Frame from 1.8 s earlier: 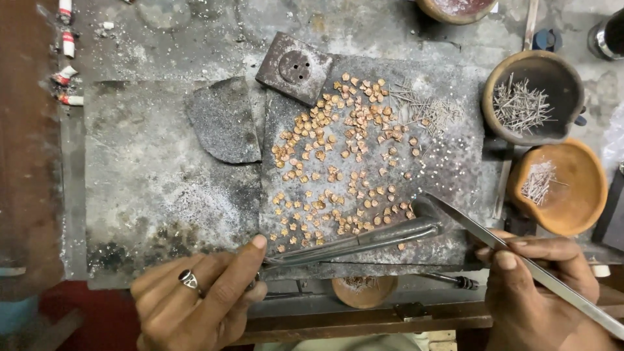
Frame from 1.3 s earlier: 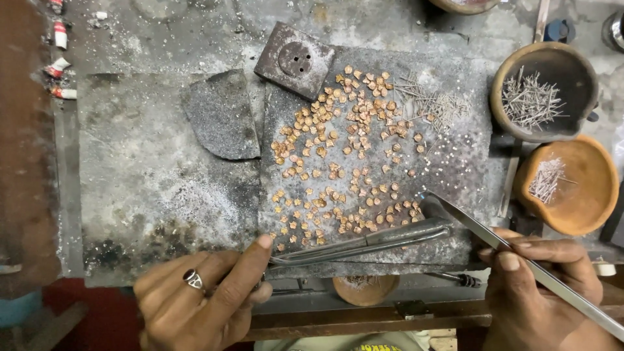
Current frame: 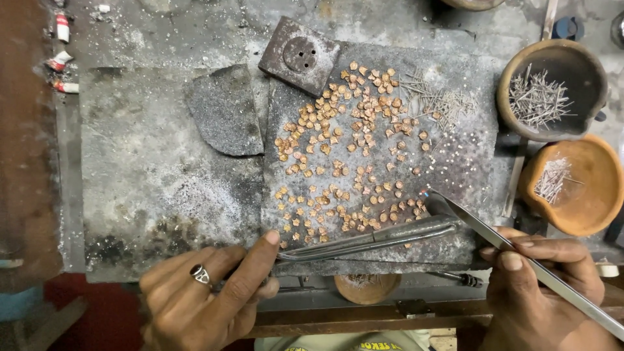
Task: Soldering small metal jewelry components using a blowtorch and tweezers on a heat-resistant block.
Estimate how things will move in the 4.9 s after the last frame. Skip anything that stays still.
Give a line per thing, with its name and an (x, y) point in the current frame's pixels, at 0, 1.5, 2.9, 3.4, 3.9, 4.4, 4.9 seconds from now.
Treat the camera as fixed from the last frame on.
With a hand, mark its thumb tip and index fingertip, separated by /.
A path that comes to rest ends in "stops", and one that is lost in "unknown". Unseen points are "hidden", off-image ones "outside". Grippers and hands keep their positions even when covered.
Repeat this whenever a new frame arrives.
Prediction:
metal blowtorch: (362, 243) (341, 254) (356, 255) (356, 254) (352, 253) (330, 246) (321, 245)
long steel tweezers: (531, 264) (509, 277) (507, 279) (508, 278) (508, 278) (507, 278) (564, 206)
left hand: (272, 278)/(276, 236) (235, 269)/(246, 244) (260, 282)/(262, 247) (260, 282)/(262, 246) (254, 287)/(256, 245) (217, 278)/(210, 242) (197, 274)/(201, 239)
right hand: (514, 253)/(524, 252) (493, 270)/(508, 270) (494, 269)/(511, 275) (496, 271)/(512, 276) (496, 270)/(509, 273) (490, 270)/(509, 272) (575, 205)/(580, 190)

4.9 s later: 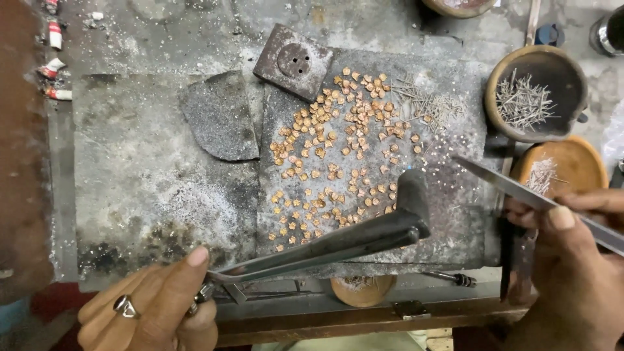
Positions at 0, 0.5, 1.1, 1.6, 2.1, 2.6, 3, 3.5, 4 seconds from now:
metal blowtorch: (317, 252) (321, 252) (324, 253) (326, 253) (331, 258) (354, 252) (360, 248) stops
long steel tweezers: (550, 208) (545, 163) (554, 160) (552, 142) (559, 166) (517, 268) (512, 265) stops
left hand: (195, 284)/(198, 249) (210, 301)/(200, 254) (215, 302)/(208, 256) (217, 301)/(213, 256) (222, 302)/(221, 257) (259, 273)/(265, 247) (275, 284)/(273, 247) stops
right hand: (560, 207)/(564, 193) (544, 156)/(538, 155) (560, 174)/(566, 156) (566, 157)/(560, 146) (566, 180)/(561, 164) (495, 255)/(513, 255) stops

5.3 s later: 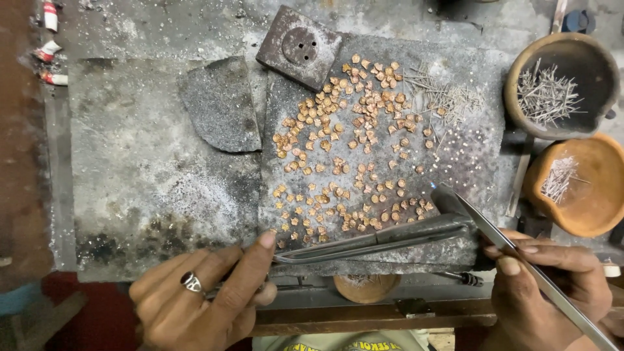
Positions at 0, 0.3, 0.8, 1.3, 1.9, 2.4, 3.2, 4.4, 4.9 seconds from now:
metal blowtorch: (365, 244) (349, 248) (357, 265) (358, 261) (359, 261) (360, 264) (335, 250) (326, 249) (326, 247)
long steel tweezers: (527, 267) (521, 276) (513, 277) (512, 275) (511, 274) (512, 273) (510, 272) (558, 185) (560, 184)
left hand: (268, 275)/(271, 238) (240, 284)/(240, 243) (257, 287)/(259, 254) (262, 287)/(262, 252) (261, 284)/(262, 251) (264, 281)/(265, 252) (222, 284)/(215, 243) (210, 291)/(200, 248) (212, 294)/(201, 248)
right hand: (510, 255)/(530, 260) (508, 274)/(525, 273) (500, 274)/(518, 274) (497, 268)/(514, 272) (496, 270)/(514, 271) (498, 268)/(513, 270) (498, 266)/(514, 270) (547, 187)/(577, 172) (539, 191)/(562, 173)

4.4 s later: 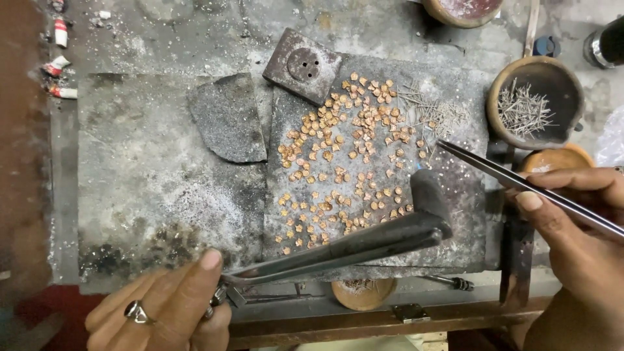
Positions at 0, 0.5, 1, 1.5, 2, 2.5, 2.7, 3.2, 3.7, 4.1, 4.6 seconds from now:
metal blowtorch: (331, 253) (332, 251) (333, 251) (336, 249) (361, 260) (375, 247) stops
long steel tweezers: (535, 192) (536, 191) (539, 189) (538, 183) (552, 262) (528, 266) (521, 266) (518, 264) stops
left hand: (221, 297)/(212, 255) (225, 299)/(215, 255) (225, 304)/(218, 256) (227, 302)/(224, 254) (262, 295)/(256, 254) (291, 279)/(290, 241) (291, 281)/(291, 242) stops
right hand: (525, 194)/(550, 180) (519, 197)/(538, 181) (523, 194)/(543, 181) (523, 188)/(540, 174) (548, 267)/(561, 255) (504, 252)/(523, 256) (500, 256)/(515, 258) (498, 258)/(514, 256) (497, 257)/(514, 254) stops

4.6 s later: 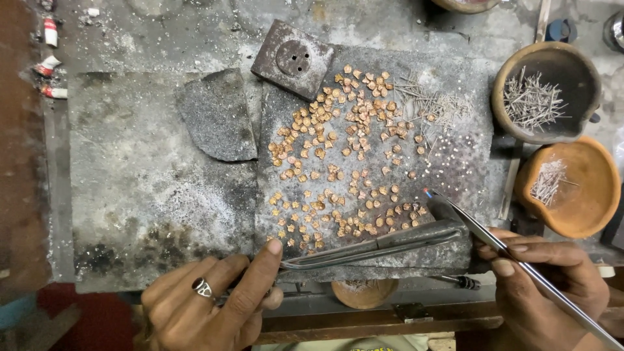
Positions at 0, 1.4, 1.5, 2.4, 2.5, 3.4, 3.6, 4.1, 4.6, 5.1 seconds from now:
metal blowtorch: (366, 251) (360, 274) (360, 273) (364, 272) (363, 272) (307, 273) (304, 266) (315, 256) (324, 256) (345, 250)
long steel tweezers: (522, 265) (508, 288) (507, 287) (507, 286) (506, 286) (505, 286) (504, 284) (544, 188) (556, 140) (550, 245)
left hand: (279, 287)/(280, 245) (266, 298)/(266, 264) (265, 294)/(265, 264) (271, 296)/(269, 261) (272, 297)/(269, 262) (161, 304)/(172, 251) (179, 285)/(174, 249) (197, 298)/(194, 256) (214, 310)/(206, 261) (247, 274)/(248, 250)
right hand: (498, 257)/(520, 254) (494, 292)/(511, 284) (493, 290)/(510, 284) (493, 283)/(510, 284) (492, 284)/(509, 284) (494, 290)/(510, 283) (496, 295)/(508, 281) (534, 197)/(555, 181) (552, 154)/(545, 137) (526, 238)/(548, 225)

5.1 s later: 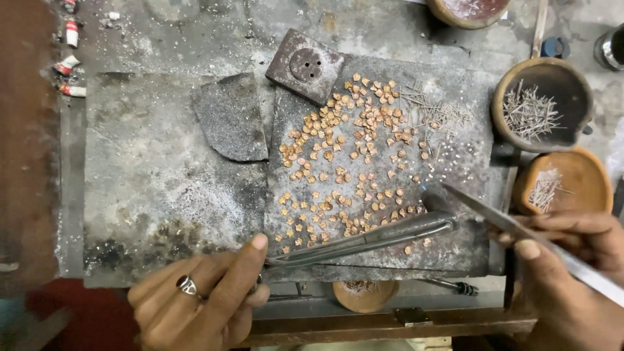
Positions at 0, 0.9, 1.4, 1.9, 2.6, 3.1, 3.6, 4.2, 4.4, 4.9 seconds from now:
metal blowtorch: (353, 245) (362, 239) (361, 237) (363, 238) (346, 280) (349, 273) (348, 278) (353, 270) stops
long steel tweezers: (546, 247) (518, 253) (517, 252) (516, 252) (523, 277) (504, 285) stops
left hand: (258, 267)/(260, 243) (277, 268)/(276, 234) (274, 264)/(278, 233) (274, 264)/(277, 233) (231, 281)/(249, 258) (243, 278)/(255, 257) (232, 280)/(252, 257) (250, 283)/(259, 259) (253, 281)/(259, 257) (256, 285)/(259, 258)
right hand: (524, 240)/(544, 228) (498, 241)/(510, 242) (498, 243)/(511, 243) (497, 242)/(512, 242) (512, 272)/(523, 271) (492, 287)/(503, 281) (491, 284)/(505, 279) (489, 284)/(501, 279) stops

